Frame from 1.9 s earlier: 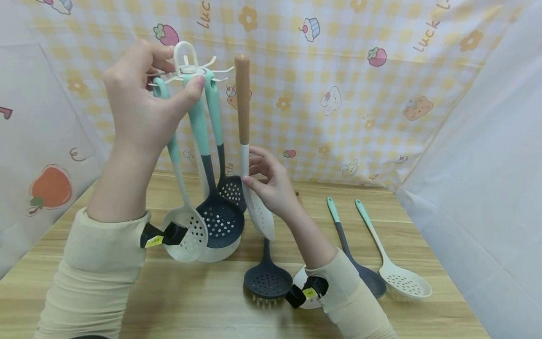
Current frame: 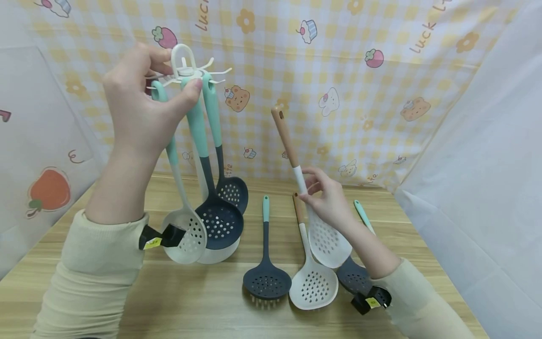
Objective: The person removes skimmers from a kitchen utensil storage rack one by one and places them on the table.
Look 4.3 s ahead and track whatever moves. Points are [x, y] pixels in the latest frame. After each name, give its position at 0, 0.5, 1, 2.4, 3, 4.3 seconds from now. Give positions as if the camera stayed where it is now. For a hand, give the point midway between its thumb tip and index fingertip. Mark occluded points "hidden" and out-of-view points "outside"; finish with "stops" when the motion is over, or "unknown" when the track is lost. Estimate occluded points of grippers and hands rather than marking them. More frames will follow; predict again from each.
white skimmer with wooden handle: [303, 188] [325, 201] [354, 212] [414, 227] [422, 231] [418, 248]
right hand: [298, 184] [318, 194] [348, 203] [408, 221] [419, 227] [417, 242]

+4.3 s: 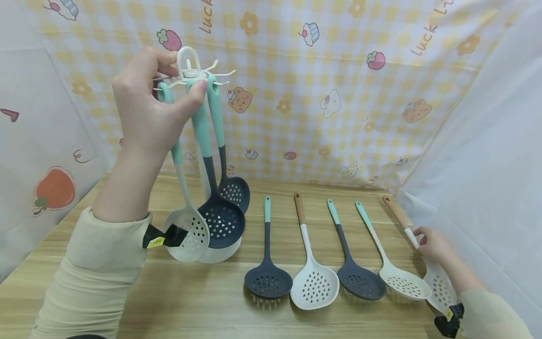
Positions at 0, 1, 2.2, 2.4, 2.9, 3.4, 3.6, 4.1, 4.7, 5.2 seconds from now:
white skimmer with wooden handle: [419, 249] [415, 250] [414, 251] [415, 259] stops
left hand: [186, 70] [187, 70] [184, 70] [185, 70] [182, 69] [181, 70] [180, 69] [171, 66] [144, 92] [148, 121]
right hand: [418, 243] [412, 247] [409, 239] [404, 231] [388, 216] [366, 190] [354, 178] [330, 145] [310, 112] [282, 72]

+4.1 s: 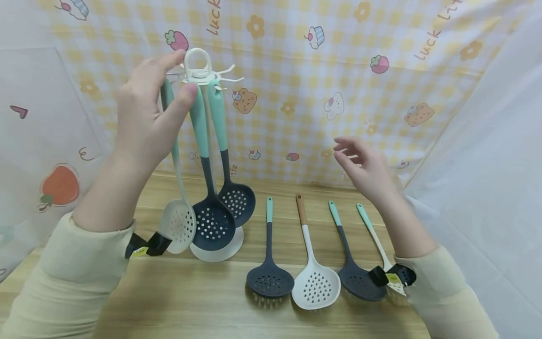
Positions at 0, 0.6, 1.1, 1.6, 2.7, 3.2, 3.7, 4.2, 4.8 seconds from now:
left hand: [183, 67] [156, 92] [158, 120] [166, 140] [173, 157] [172, 159] [171, 160] stops
right hand: [333, 147] [315, 114] [289, 75] [247, 47] [217, 68] [214, 72] [212, 78] stops

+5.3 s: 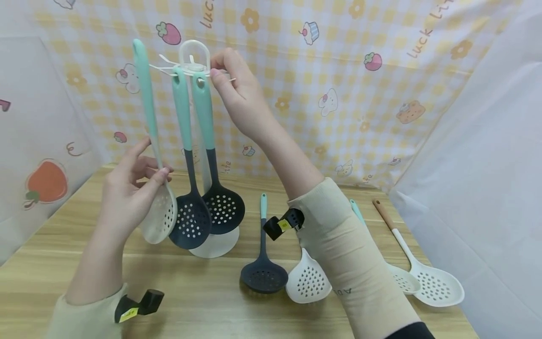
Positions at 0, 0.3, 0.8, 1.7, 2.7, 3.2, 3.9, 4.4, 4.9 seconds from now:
cream skimmer with mint handle: [157, 153] [152, 154] [136, 164] [139, 198] [153, 224] [159, 233] [160, 239] stops
left hand: [155, 155] [150, 153] [132, 159] [136, 186] [153, 214] [159, 224] [159, 231] [157, 235] [156, 235]

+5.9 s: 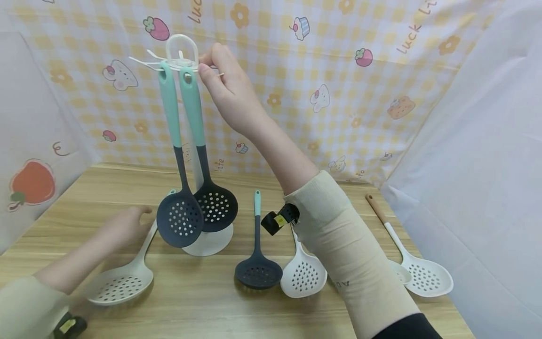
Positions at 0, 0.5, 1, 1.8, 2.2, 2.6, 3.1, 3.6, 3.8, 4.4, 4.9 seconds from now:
dark skimmer with mint handle: [180, 162] [180, 162] [180, 162] [176, 160] [175, 160] [174, 160] [169, 160] [159, 158] [152, 158] [131, 157] [109, 163]
left hand: [145, 219] [147, 193] [152, 175] [169, 174] [174, 178] [175, 178] [170, 179] [161, 177] [154, 178] [134, 179] [109, 185]

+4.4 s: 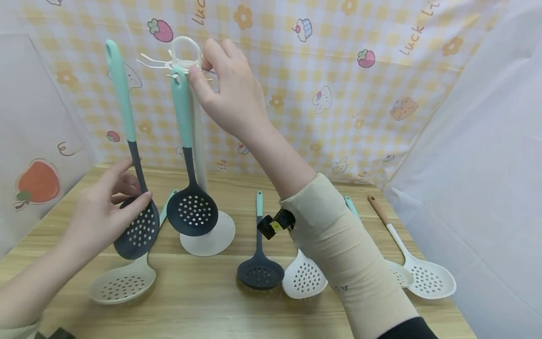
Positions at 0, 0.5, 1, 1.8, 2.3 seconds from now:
dark skimmer with mint handle: [135, 156] [114, 162] [108, 172] [99, 194] [102, 211]
left hand: [137, 179] [114, 184] [105, 191] [94, 204] [95, 218]

